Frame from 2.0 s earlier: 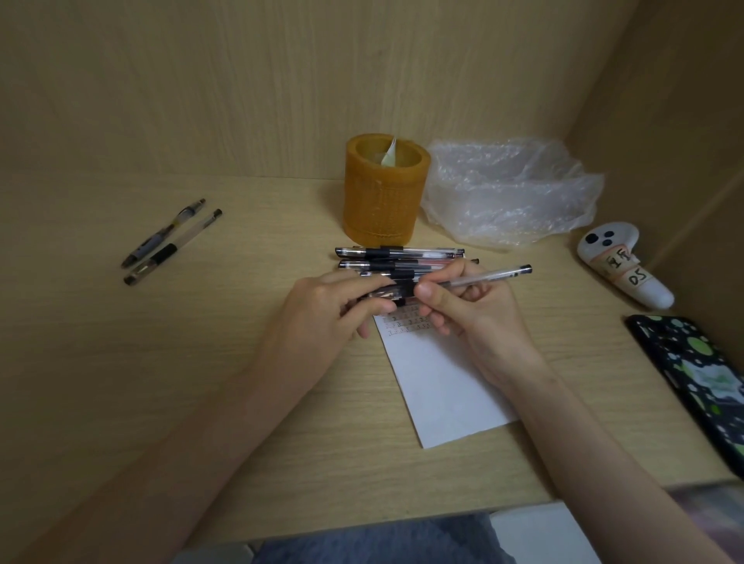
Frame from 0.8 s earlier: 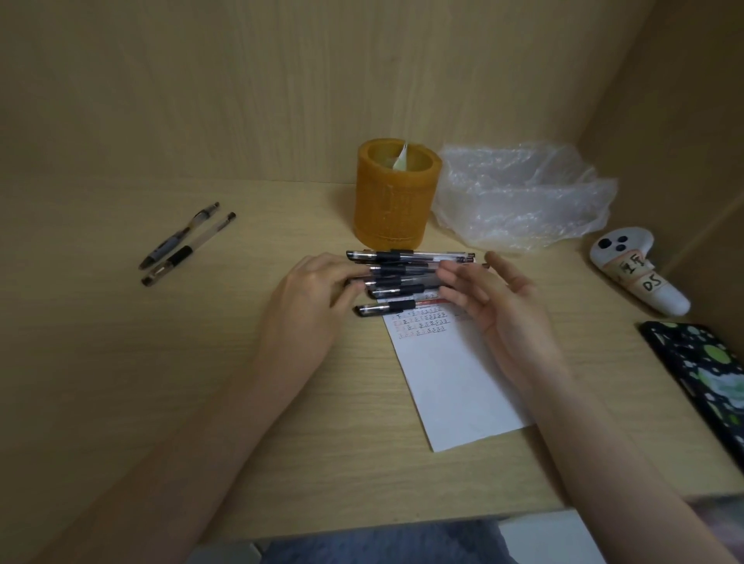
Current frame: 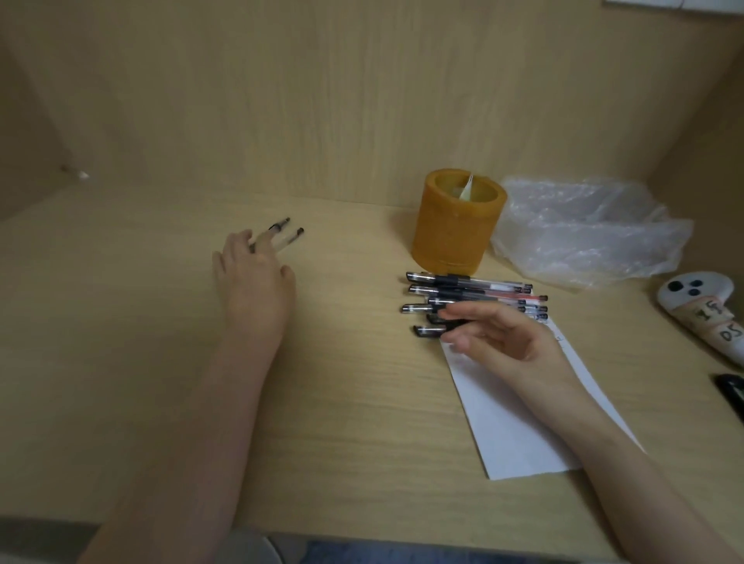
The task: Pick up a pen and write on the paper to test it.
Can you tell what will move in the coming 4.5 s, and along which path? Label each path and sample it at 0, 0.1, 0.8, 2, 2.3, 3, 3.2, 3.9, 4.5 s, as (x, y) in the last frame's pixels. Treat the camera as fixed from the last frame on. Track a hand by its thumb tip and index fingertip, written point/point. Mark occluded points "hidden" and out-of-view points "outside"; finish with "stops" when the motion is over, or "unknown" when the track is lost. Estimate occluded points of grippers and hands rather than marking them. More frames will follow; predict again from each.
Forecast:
clear gel pen with black cap: (279, 247) (279, 247) (296, 269) (502, 312) (507, 315) (549, 309) (570, 310) (589, 324) (584, 323)
left hand: (279, 268)/(265, 231) (273, 270)/(253, 240) (293, 272)/(290, 263) (468, 329)/(481, 332) (479, 329)/(491, 328) (481, 336)/(473, 324) (451, 331)/(469, 332) (476, 376)/(472, 351) (476, 375)/(474, 354)
right hand: (459, 342)/(447, 311) (459, 339)/(448, 311) (468, 333)/(455, 316) (503, 307)/(491, 304) (516, 297)/(490, 305) (546, 284)/(559, 306) (563, 283)/(553, 295) (514, 298)/(535, 342) (522, 320)/(531, 342)

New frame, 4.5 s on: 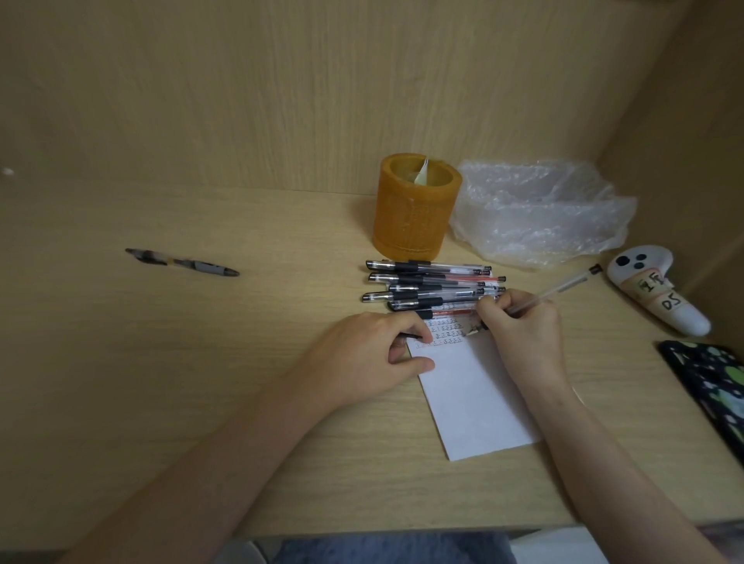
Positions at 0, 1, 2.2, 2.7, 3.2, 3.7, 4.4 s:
clear gel pen with black cap: (532, 301) (530, 300) (528, 301) (551, 298) (510, 297) (470, 285) (459, 288)
left hand: (436, 360)/(434, 338) (435, 359)/(434, 339) (434, 359)/(433, 339) (419, 314)/(437, 304) (424, 324)/(417, 246) (421, 322)/(426, 300) (412, 315)/(424, 304)
right hand: (481, 302)/(489, 323) (478, 305)/(482, 327) (478, 306)/(485, 329) (490, 268)/(497, 305) (466, 278)/(489, 307) (454, 293)/(439, 288) (444, 296)/(431, 291)

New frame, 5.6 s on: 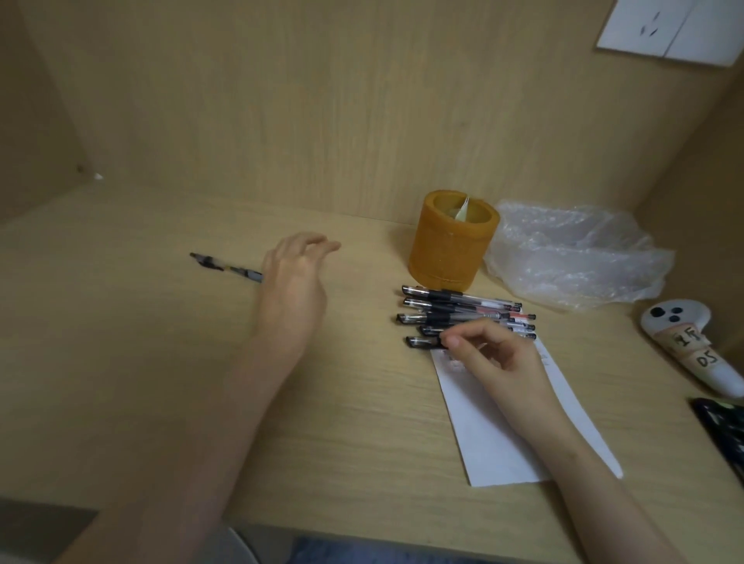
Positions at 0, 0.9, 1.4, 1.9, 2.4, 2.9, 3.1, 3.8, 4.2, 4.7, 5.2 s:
grey retractable pen: (238, 271) (395, 294) (472, 314) (541, 352) (548, 350) (572, 335) (569, 334) stops
left hand: (299, 281)/(330, 241) (407, 280)/(405, 227) (447, 325)/(431, 298) (455, 359)/(465, 357) (455, 373)/(467, 371) (461, 388)/(464, 377) stops
right hand: (446, 341)/(442, 340) (460, 332)/(448, 323) (505, 312)/(492, 303) (590, 292)/(569, 335) (555, 302)/(530, 290) (520, 306)/(543, 336) (542, 312)/(517, 303) (508, 334)/(512, 354) stops

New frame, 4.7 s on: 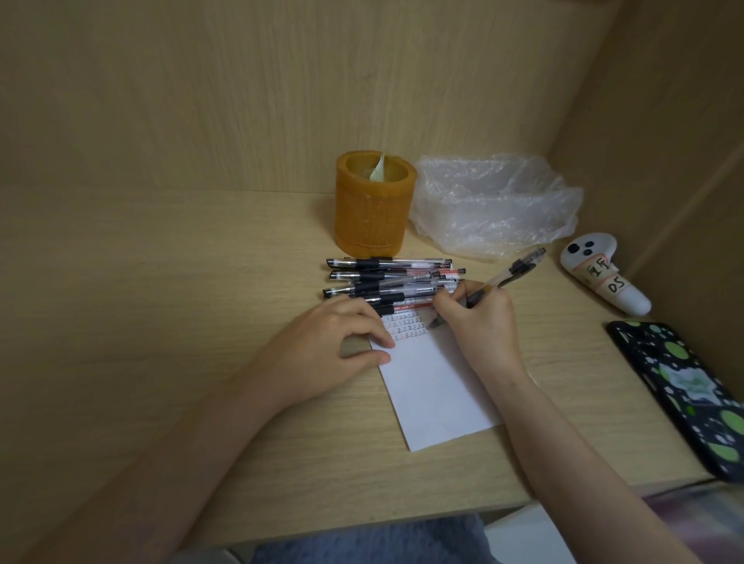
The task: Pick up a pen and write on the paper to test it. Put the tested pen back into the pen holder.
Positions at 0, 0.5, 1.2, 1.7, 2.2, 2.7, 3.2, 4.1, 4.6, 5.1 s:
grey retractable pen: (487, 287) (489, 287) (489, 287) (491, 286) (496, 283) (477, 298) (465, 313) (415, 271) hidden hidden
left hand: (393, 355)/(396, 344) (390, 355)/(395, 344) (389, 354)/(397, 344) (390, 356)/(397, 344) (393, 354)/(396, 345) (390, 356)/(396, 345) (391, 354)/(397, 343) (330, 295)/(330, 246) (379, 335)/(327, 245) (381, 336)/(328, 246)
right hand: (438, 294)/(446, 314) (439, 296)/(446, 315) (438, 296)/(444, 315) (440, 297)/(451, 315) (464, 252)/(457, 251) (452, 263)/(476, 219) (443, 269)/(461, 238) (374, 297)/(374, 247) (362, 315)/(370, 243) (384, 315)/(379, 254)

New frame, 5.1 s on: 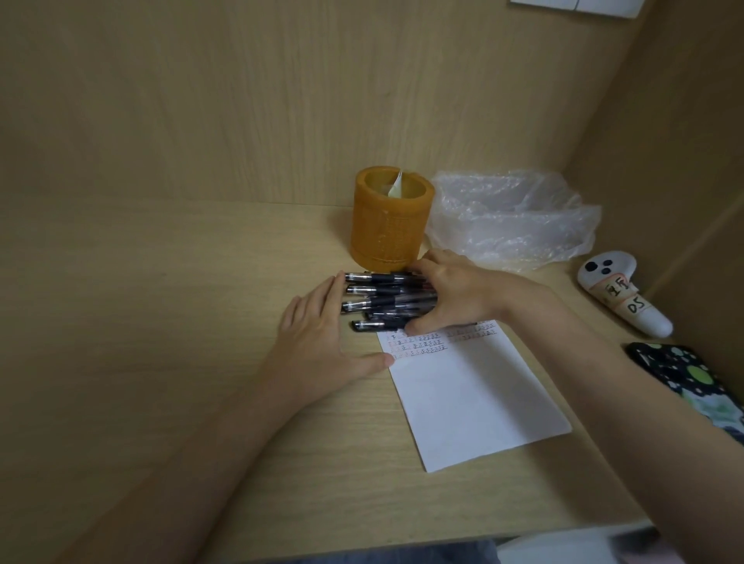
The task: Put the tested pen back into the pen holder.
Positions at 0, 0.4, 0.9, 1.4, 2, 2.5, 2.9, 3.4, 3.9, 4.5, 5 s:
grey retractable pen: hidden hidden hidden hidden (419, 291) (410, 298) (408, 305) (399, 301) (359, 254) (341, 232) (338, 219)
bunch of black-capped gel pens: (407, 300) (408, 290) (407, 278) (412, 248) (425, 234) (418, 246) (412, 255) (401, 258) (351, 219) (327, 191) (325, 172)
orange bamboo pen holder: (391, 220) (391, 220) (391, 220) (391, 220) (391, 220) (391, 220) (391, 220) (391, 220) (398, 215) (400, 245) (401, 271)
pair of black gel pens: hidden hidden hidden hidden hidden hidden hidden hidden (375, 193) (351, 168) (353, 154)
left hand: (396, 352)/(345, 261) (395, 351)/(344, 260) (395, 351)/(344, 260) (395, 351)/(345, 264) (431, 273)/(441, 270) (428, 299)/(425, 256) (427, 299)/(426, 264) (419, 287)/(427, 287) (372, 251)/(383, 251) (356, 221)/(368, 231) (349, 212)/(366, 220)
right hand: (399, 330)/(395, 269) (402, 315)/(402, 276) (413, 297)/(406, 275) (421, 274)/(409, 248) (399, 238)/(396, 242) (388, 274)/(384, 264) (384, 277)/(383, 271) (384, 236)/(378, 257) (376, 242)/(428, 201) (387, 265)/(426, 205) (407, 294)/(418, 229)

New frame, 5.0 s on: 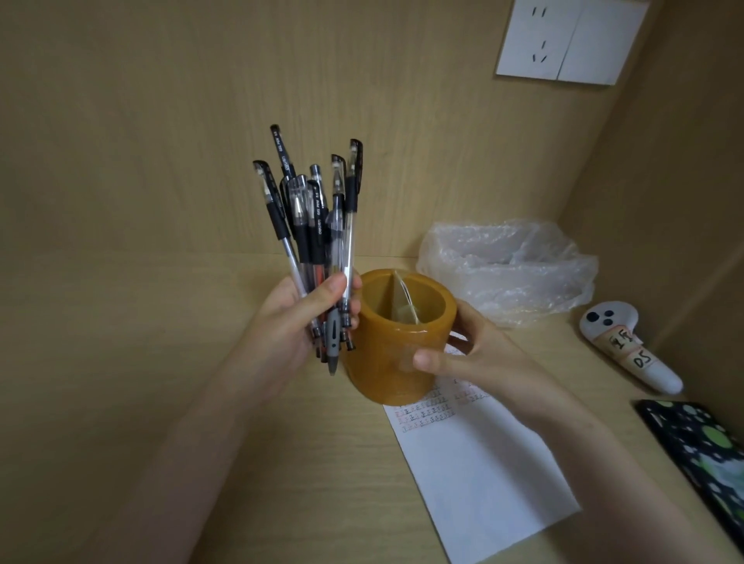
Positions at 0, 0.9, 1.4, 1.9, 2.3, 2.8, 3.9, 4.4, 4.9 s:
grey retractable pen: (335, 287) (358, 234) (347, 241) (350, 246) (363, 251) (408, 225) hidden hidden hidden
bunch of black-capped gel pens: (321, 247) (337, 205) (325, 215) (330, 215) (344, 218) (332, 222) (336, 220) (329, 220) (343, 221)
pair of black gel pens: (348, 236) (422, 193) (412, 230) (392, 277) (392, 277) hidden hidden hidden hidden
pair of red-ink gel pens: hidden hidden hidden hidden hidden (353, 237) (371, 240) (450, 238) (415, 278)
left hand: (346, 281)/(362, 286) (371, 219)/(380, 224) (352, 225)/(363, 219) (362, 231)/(376, 222) (368, 233)/(390, 242) (361, 241)/(375, 251) (372, 239)/(395, 251) (367, 242)/(385, 231) (371, 251)/(404, 235)
right hand: (404, 362)/(415, 288) (428, 172)/(412, 178) (412, 216)/(401, 210) (400, 203)/(400, 193) (361, 179)/(375, 178) (430, 154)/(456, 126) (370, 188)/(368, 201) (454, 194)/(449, 205) (405, 166)/(392, 157)

